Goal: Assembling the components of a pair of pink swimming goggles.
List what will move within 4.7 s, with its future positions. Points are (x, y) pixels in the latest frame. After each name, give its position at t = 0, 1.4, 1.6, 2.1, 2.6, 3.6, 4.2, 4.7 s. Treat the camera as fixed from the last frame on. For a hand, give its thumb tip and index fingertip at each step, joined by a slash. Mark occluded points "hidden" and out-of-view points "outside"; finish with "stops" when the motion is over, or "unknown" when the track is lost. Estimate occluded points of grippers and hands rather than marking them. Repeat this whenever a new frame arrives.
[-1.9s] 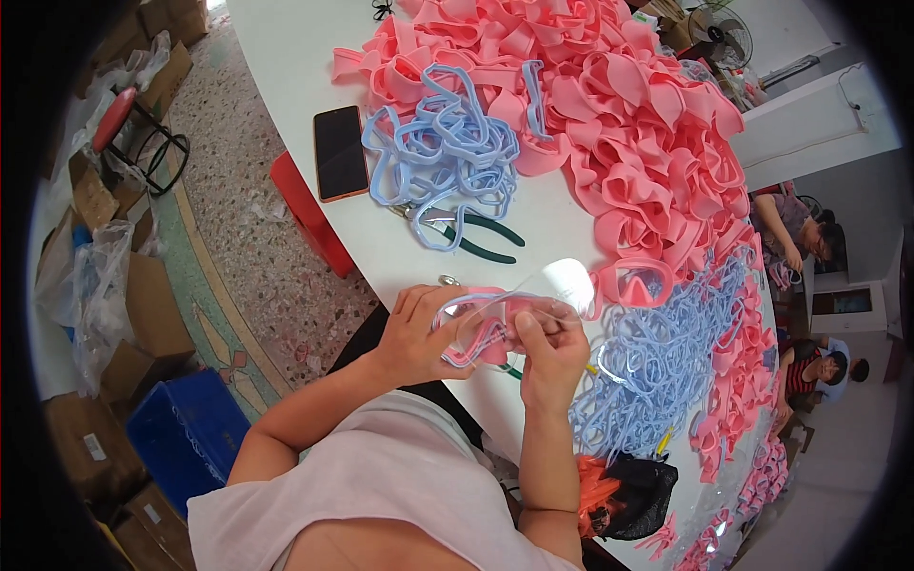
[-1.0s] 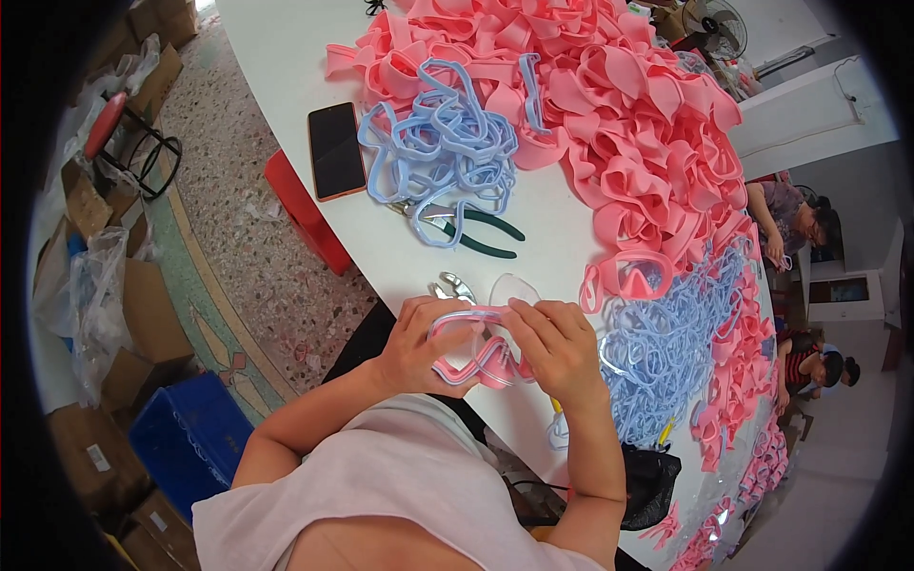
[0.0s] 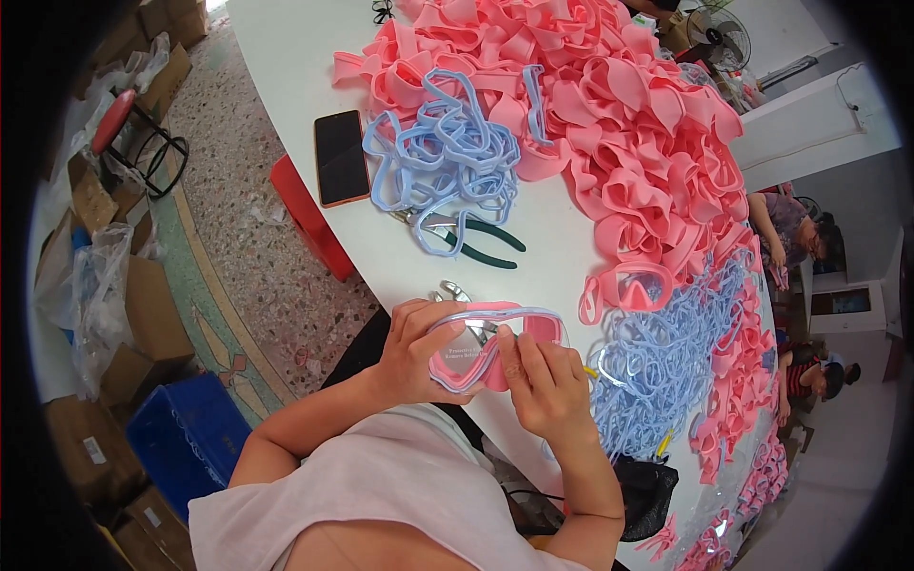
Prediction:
pink goggle body with blue frame: (494, 344) (483, 383) (486, 373) (493, 328) (489, 328) (505, 304) (508, 305) (483, 315)
clear goggle lens: (491, 333) (480, 371) (483, 363) (502, 322) (498, 321) (508, 290) (511, 293) (487, 303)
left hand: (479, 376)/(460, 327) (466, 402)/(457, 378) (466, 382)/(463, 340) (492, 329)/(495, 311) (486, 330)/(484, 320) (469, 292)/(471, 238) (464, 326)/(485, 258) (450, 338)/(475, 295)
right hand: (521, 363)/(506, 329) (500, 381)/(503, 339) (504, 380)/(504, 350) (512, 328)/(517, 315) (512, 328)/(517, 316) (544, 336)/(559, 323) (559, 324)/(567, 317) (540, 374)/(562, 340)

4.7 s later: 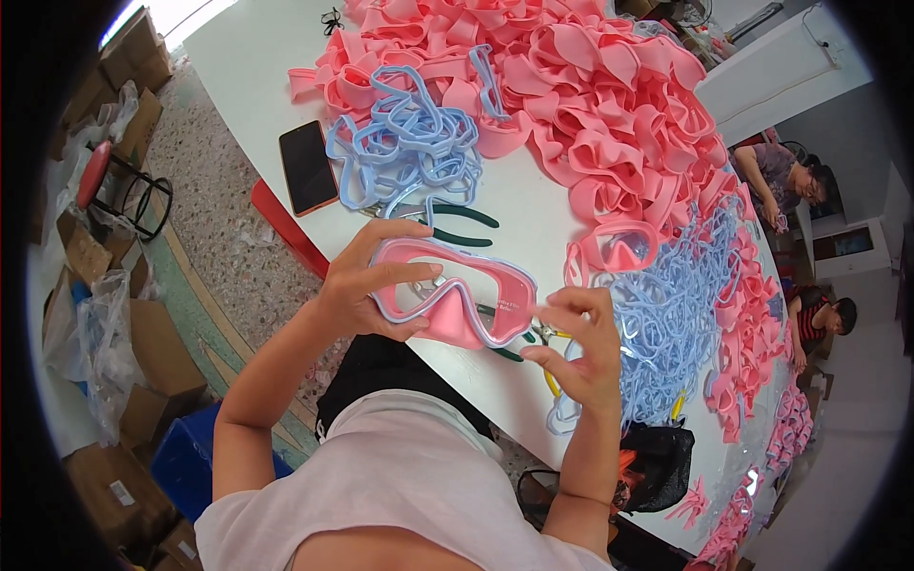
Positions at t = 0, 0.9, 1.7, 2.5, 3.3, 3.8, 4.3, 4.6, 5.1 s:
pink goggle body with blue frame: (453, 293) (451, 305) (420, 283) (454, 331) (464, 339) (455, 341) (437, 321) (381, 309) (352, 318)
clear goggle lens: (456, 280) (454, 291) (423, 273) (448, 320) hidden hidden hidden (382, 320) (360, 335)
light blue retaining ring: hidden hidden (664, 310) (451, 305) (461, 343) (454, 349) (436, 327) (382, 317) (357, 331)
green-handled slip-joint pliers: (484, 320) (484, 320) (484, 320) (484, 320) (484, 320) (484, 320) (484, 320) (462, 314) (492, 302)
left hand: (427, 321)/(439, 273) (418, 328)/(438, 289) (394, 303)/(390, 261) (447, 361)/(423, 294) (448, 354)/(460, 313) (443, 354)/(451, 327) (424, 338)/(430, 313) (357, 320)/(357, 299) (337, 334)/(337, 308)
right hand: (520, 345)/(535, 306) (510, 304)/(509, 290) (646, 303)/(658, 318) (474, 312)/(484, 296) (475, 354)/(494, 328) (475, 362)/(488, 333) (457, 341)/(461, 317) (490, 349)/(495, 305) (536, 336)/(533, 315)

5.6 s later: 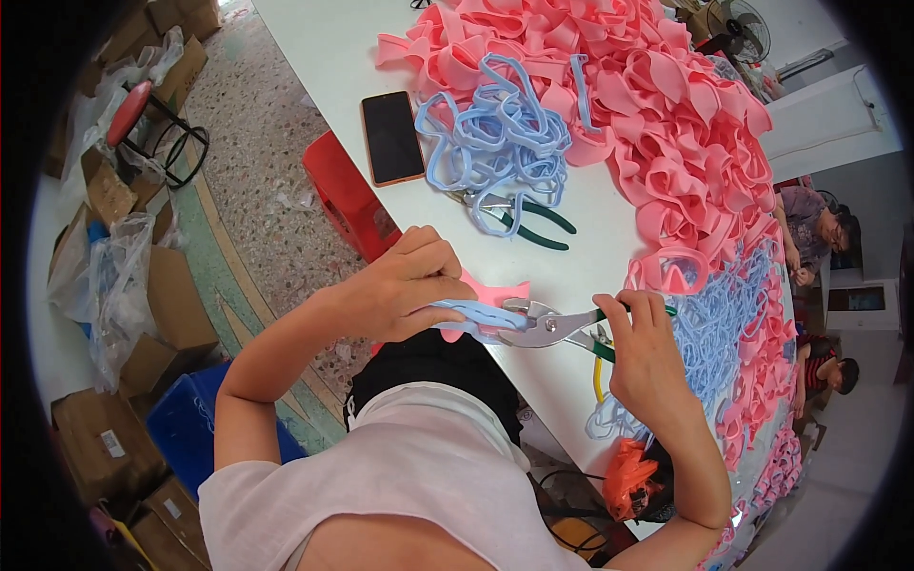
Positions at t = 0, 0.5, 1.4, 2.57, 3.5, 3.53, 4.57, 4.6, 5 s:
pink goggle body with blue frame: (468, 308) (498, 308) (519, 303) (520, 276) (534, 322) (532, 325) (522, 359) (522, 359) (523, 351)
light blue retaining ring: (474, 318) (502, 315) (521, 312) (521, 282) (533, 342) (531, 344) (515, 366) stops
green-handled slip-joint pliers: (568, 325) (578, 309) (604, 309) (621, 282) (579, 318) stops
left hand: (456, 322)/(469, 299) (487, 318)/(498, 299) (505, 323)/(520, 296) (511, 278)/(523, 259) (522, 329)/(519, 292) (527, 329)/(526, 292) (505, 331)/(512, 319) (505, 328)/(510, 317) (513, 325)/(514, 311)
right hand: (627, 346)/(606, 298) (621, 309)/(615, 291) (641, 305)/(639, 288) (656, 296)/(660, 278) (559, 332)/(567, 311) (555, 337)/(562, 315) (541, 340)/(546, 311) (549, 336)/(555, 304) (540, 351)/(543, 310)

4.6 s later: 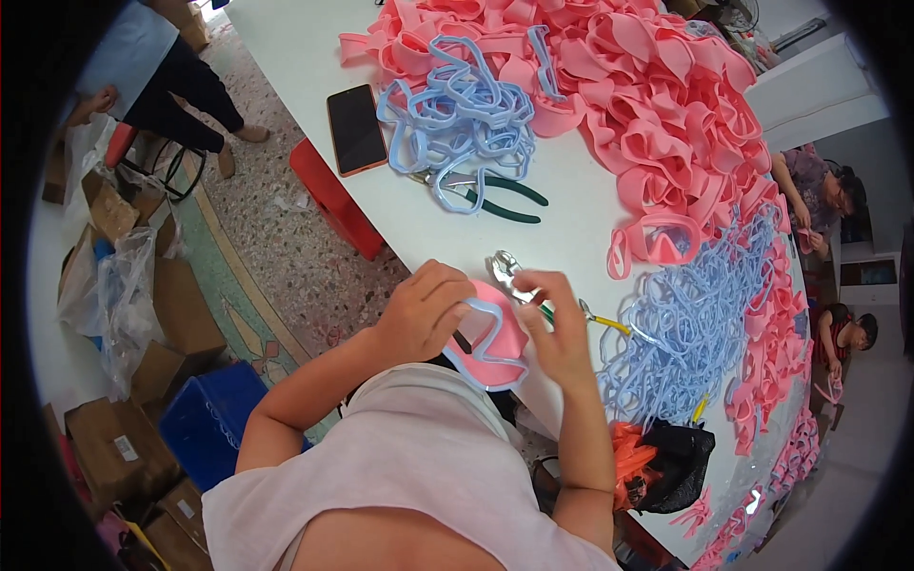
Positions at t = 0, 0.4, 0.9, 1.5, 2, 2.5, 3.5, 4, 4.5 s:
pink goggle body with blue frame: (486, 337) (486, 328) (475, 286) (482, 288) (492, 282) (496, 247) (447, 231) (437, 248) (442, 243)
clear goggle lens: (477, 338) (475, 328) (466, 299) hidden hidden hidden (452, 244) (444, 272) (449, 266)
light blue retaining ring: (478, 344) (480, 338) (463, 299) (466, 305) (484, 303) (474, 284) (452, 244) (444, 270) (449, 265)
green-handled slip-joint pliers: (523, 288) (523, 288) (523, 288) (523, 288) (523, 288) (523, 288) (535, 299) (544, 288) (546, 277)
left hand: (466, 305)/(471, 292) (467, 300)/(471, 285) (445, 282)/(445, 263) (472, 306)/(472, 280) (473, 312)/(479, 289) (498, 280)/(498, 267) (424, 248)/(422, 229) (415, 268)/(415, 247) (422, 265)/(421, 247)
right hand: (516, 312)/(520, 278) (509, 329)/(512, 286) (489, 310)/(500, 287) (493, 308)/(502, 278) (515, 309)/(515, 292) (521, 288)/(523, 269) (562, 331)/(569, 320) (605, 313)/(588, 270) (605, 294)/(603, 277)

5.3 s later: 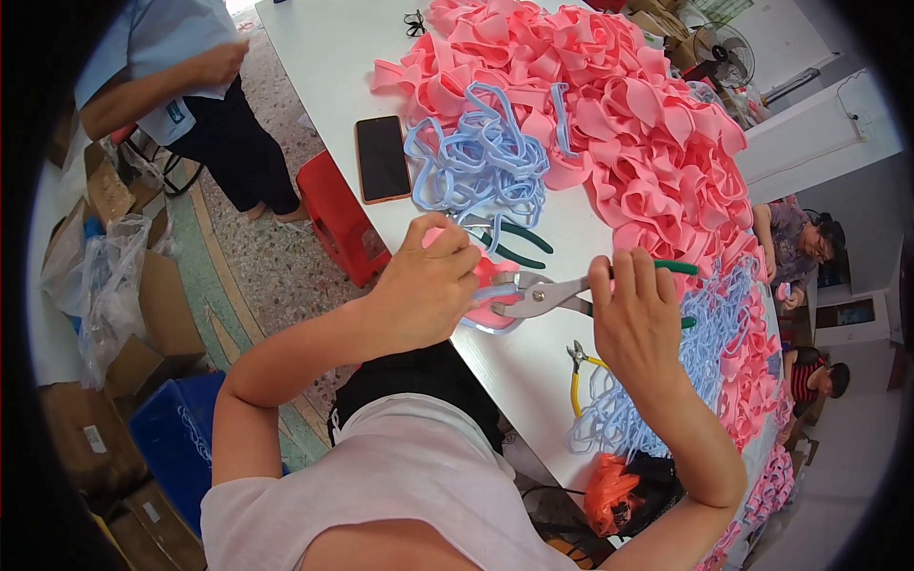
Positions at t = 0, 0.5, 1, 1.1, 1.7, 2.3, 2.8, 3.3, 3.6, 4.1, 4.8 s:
pink goggle body with blue frame: (481, 285) (491, 284) (480, 269) (482, 267) (485, 235) (494, 230) (494, 241) (514, 260) (504, 274) (502, 283) (452, 251)
clear goggle lens: (487, 311) (495, 306) (487, 281) (487, 278) (496, 237) (505, 233) (502, 246) (519, 278) (506, 296) (497, 310) (450, 270)
light blue retaining ring: (487, 307) (495, 301) (487, 281) (487, 278) (495, 238) (503, 234) (502, 246) (519, 275) (506, 291) (495, 306) (450, 267)
green-handled slip-joint pliers: (563, 295) (556, 275) (576, 284) (576, 281) (561, 281) (561, 284) (587, 268) (597, 274) (601, 290) (567, 299) (535, 337)
left hand: (467, 304)/(467, 283) (475, 298)/(472, 280) (459, 286)/(458, 269) (463, 281)/(460, 265) (479, 240)/(466, 237) (481, 245)/(470, 236) (481, 262)/(472, 249) (492, 274)/(492, 249) (473, 271)/(475, 249) (488, 290)/(493, 269) (424, 238)/(424, 221)
right hand: (608, 289)/(608, 260) (588, 254)/(592, 250) (617, 291)/(616, 280) (615, 285)/(617, 279) (584, 319)/(575, 283) (582, 318)/(583, 296) (608, 305)/(607, 278) (628, 288)/(629, 280) (631, 314)/(632, 291) (605, 303)/(607, 284) (553, 358)/(570, 341)

